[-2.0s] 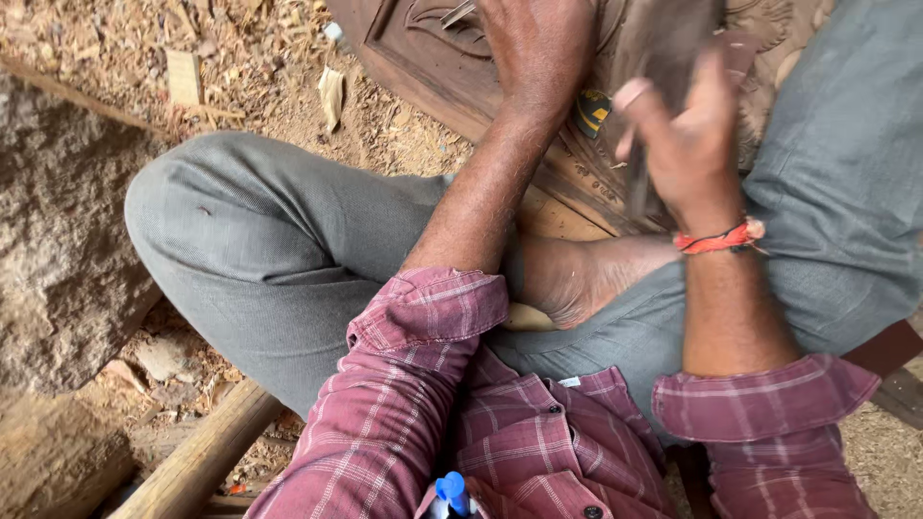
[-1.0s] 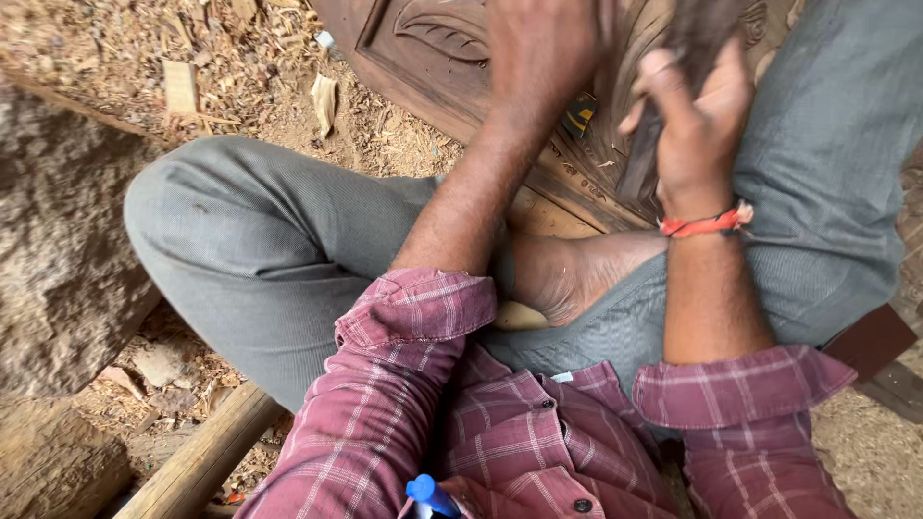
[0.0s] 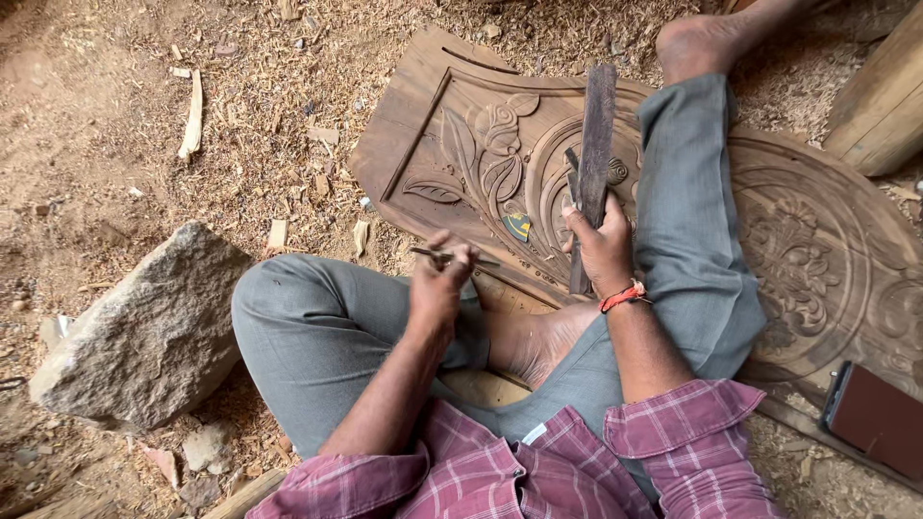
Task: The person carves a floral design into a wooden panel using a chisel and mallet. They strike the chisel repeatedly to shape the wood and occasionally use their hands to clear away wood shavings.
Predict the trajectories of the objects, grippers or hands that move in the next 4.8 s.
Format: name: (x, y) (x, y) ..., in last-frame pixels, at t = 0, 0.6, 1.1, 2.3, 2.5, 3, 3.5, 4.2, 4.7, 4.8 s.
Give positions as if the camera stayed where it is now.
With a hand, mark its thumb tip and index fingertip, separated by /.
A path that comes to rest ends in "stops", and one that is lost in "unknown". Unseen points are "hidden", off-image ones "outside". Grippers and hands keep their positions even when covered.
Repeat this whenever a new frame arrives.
dark wooden mallet stick: (593, 173) (590, 172) (546, 240) (546, 234) (545, 235) (559, 234) (558, 228) (559, 224) (563, 234) (560, 227)
thin metal chisel: (453, 257) (492, 264) (477, 223) (472, 219) (471, 221) (474, 220) (473, 226) stops
left hand: (462, 250)/(450, 235) (502, 281)/(527, 250) (484, 237)/(490, 212) (481, 229)/(485, 204) (480, 231)/(486, 205) (478, 232)/(489, 203) (472, 237)/(487, 208) (470, 239)/(485, 218) stops
right hand: (567, 209)/(573, 194) (565, 210)/(572, 196) (568, 225)/(569, 198) (539, 214)/(552, 200) (538, 215)/(552, 199) (559, 207)/(563, 196) (561, 205)/(564, 191) (570, 201)/(572, 201) (559, 203)/(565, 204) (566, 201)/(574, 203)

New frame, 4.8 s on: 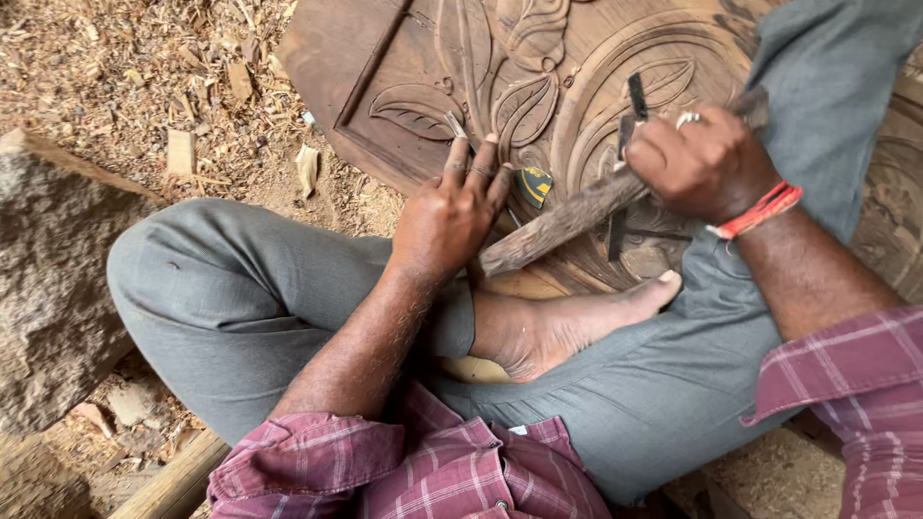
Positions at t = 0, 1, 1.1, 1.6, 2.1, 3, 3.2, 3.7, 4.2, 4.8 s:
dark wooden mallet stick: (620, 189) (618, 211) (617, 194) (613, 196) (605, 228) (590, 204) (587, 206) (605, 206) (609, 191) (606, 176)
left hand: (481, 191)/(505, 160) (477, 194)/(495, 171) (474, 193)/(494, 172) (478, 194)/(487, 175) (482, 192)/(483, 179) (473, 189)/(473, 168) (472, 187)/(481, 147) (484, 197)/(503, 153) (486, 171)/(507, 125) (486, 167)/(497, 121)
right hand: (639, 149)/(650, 157) (638, 160)/(650, 167) (642, 159)/(652, 165) (638, 167)/(651, 175) (619, 182)/(633, 186) (615, 176)/(628, 182) (615, 175)/(629, 181) (619, 177)/(620, 174) (612, 165)/(628, 150) (609, 150)/(629, 124)

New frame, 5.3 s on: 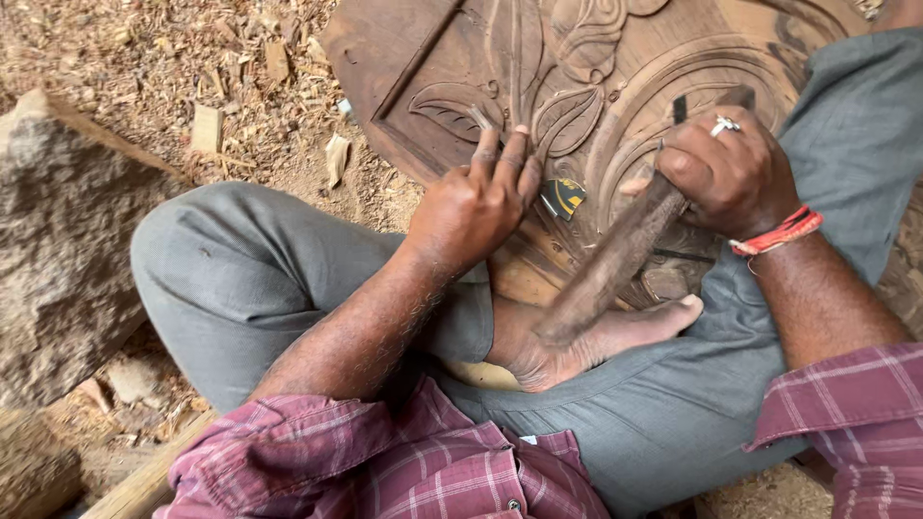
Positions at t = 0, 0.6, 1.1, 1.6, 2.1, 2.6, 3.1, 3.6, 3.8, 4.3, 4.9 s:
dark wooden mallet stick: (643, 221) (633, 222) (632, 242) (626, 241) (617, 238) (609, 240) (608, 230) (689, 233) (877, 215) (739, 234) (608, 214)
thin metal chisel: (508, 161) (509, 172) (505, 177) (500, 176) (499, 173) (498, 177) (491, 161) (529, 185) (535, 154) (534, 134) (534, 134)
left hand: (508, 180)/(522, 150) (508, 196)/(515, 164) (504, 200)/(510, 170) (502, 205)/(503, 173) (496, 201)/(492, 171) (491, 198)/(501, 156) (488, 176)/(478, 148) (542, 214)/(550, 175) (546, 171)/(549, 133) (541, 147)/(542, 109) (540, 139)/(534, 119)
right hand: (656, 174)/(665, 156) (652, 184)/(669, 183) (641, 198)/(659, 192) (636, 205)/(655, 205) (645, 206)/(657, 209) (638, 208)/(658, 217) (643, 208)/(656, 212) (698, 202)/(763, 195) (708, 284)/(724, 248) (645, 290)/(638, 260) (574, 260)/(586, 248)

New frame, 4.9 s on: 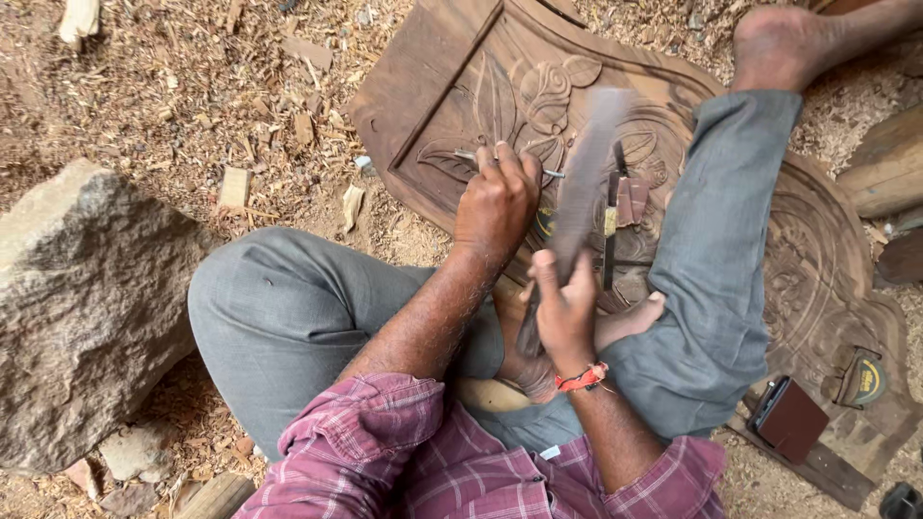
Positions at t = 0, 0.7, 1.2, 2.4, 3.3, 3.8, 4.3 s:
dark wooden mallet stick: (574, 216) (589, 222) (575, 234) (561, 269) (555, 266) (515, 273) (550, 275)
thin metal chisel: (509, 164) (507, 169) (501, 169) (501, 173) (497, 175) stops
left hand: (514, 168)/(508, 154) (512, 172)/(503, 164) (513, 177)/(502, 160) (511, 181)/(495, 167) (509, 188)/(500, 168) stops
right hand: (553, 252)/(559, 246) (566, 249)/(557, 245) (565, 249)/(547, 249) (555, 272)/(537, 260) (554, 275)/(528, 274) (524, 273)/(507, 258) (547, 282)/(527, 277)

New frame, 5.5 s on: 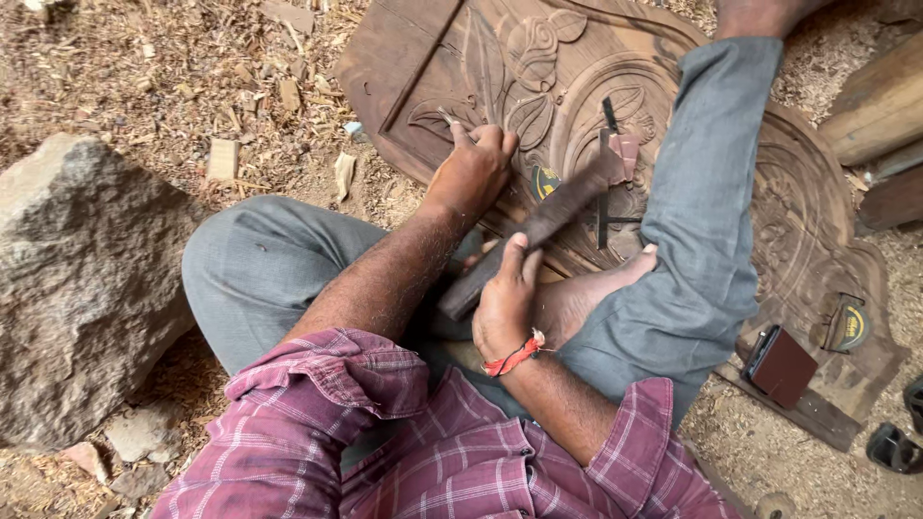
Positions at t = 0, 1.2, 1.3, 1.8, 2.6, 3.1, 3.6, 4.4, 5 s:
dark wooden mallet stick: (534, 231) (605, 150) (612, 154) (606, 157) (623, 169) (874, 71) (880, 136) (818, 134) (818, 134)
thin metal chisel: (476, 148) (473, 147) (470, 146) (474, 144) (471, 142) (543, 198) (548, 205) (580, 213) (559, 224)
left hand: (491, 169)/(485, 146) (488, 175)/(491, 147) (489, 170)/(494, 142) (491, 174)/(490, 146) (476, 175)/(472, 154) (555, 230)/(556, 208) (570, 220)/(573, 208) (524, 222)/(530, 198) (542, 218)/(551, 195)
right hand: (518, 238)/(503, 236) (598, 142)/(602, 140) (596, 143)/(599, 140) (590, 146)/(599, 145) (606, 156)/(608, 151) (769, 85)/(810, 65) (800, 148)/(806, 143) (634, 153)/(625, 148) (602, 157)/(586, 128)

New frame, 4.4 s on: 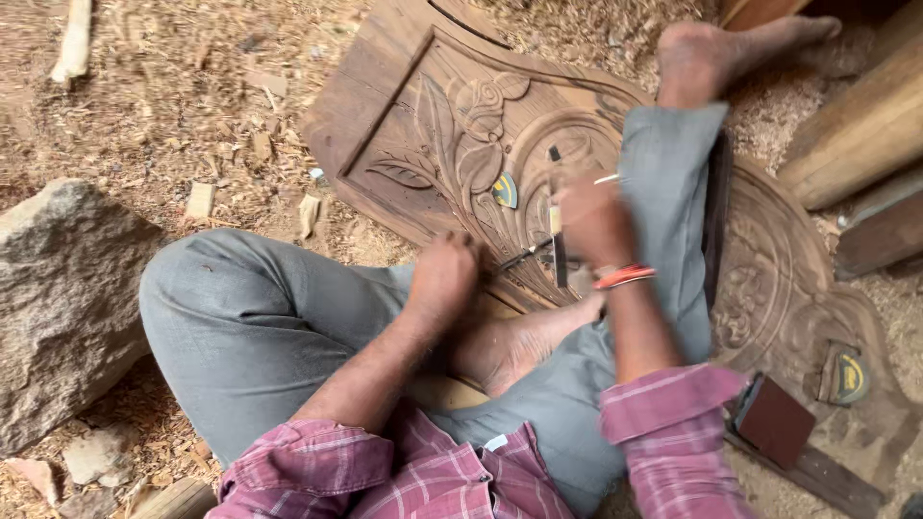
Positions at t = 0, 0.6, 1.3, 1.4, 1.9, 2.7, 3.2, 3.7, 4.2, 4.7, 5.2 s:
thin metal chisel: (522, 257) (501, 268) stops
green and yellow sandpaper scrap: (505, 190) (505, 190) (493, 195) (496, 191) (499, 179) (406, 161) (384, 154) (374, 157) (384, 156) (392, 158) (405, 161)
left hand: (463, 265)/(470, 242) (478, 258)/(486, 237) (284, 108)/(254, 114) (282, 111)/(257, 116) (282, 109)/(260, 118) (287, 107)/(264, 119) (293, 111)/(273, 122) (291, 113)/(273, 123) (291, 111)/(268, 121) (294, 113)/(271, 123) (293, 114)/(279, 125)
right hand: (566, 199)/(559, 195) (529, 201)/(511, 175) (503, 202)/(501, 175) (494, 207)/(506, 166) (491, 188)/(495, 168) (410, 156)/(420, 157) (400, 146)/(408, 150) (387, 149)/(399, 150) (384, 153)/(401, 151) (399, 151)/(409, 149) (410, 153)/(419, 155)

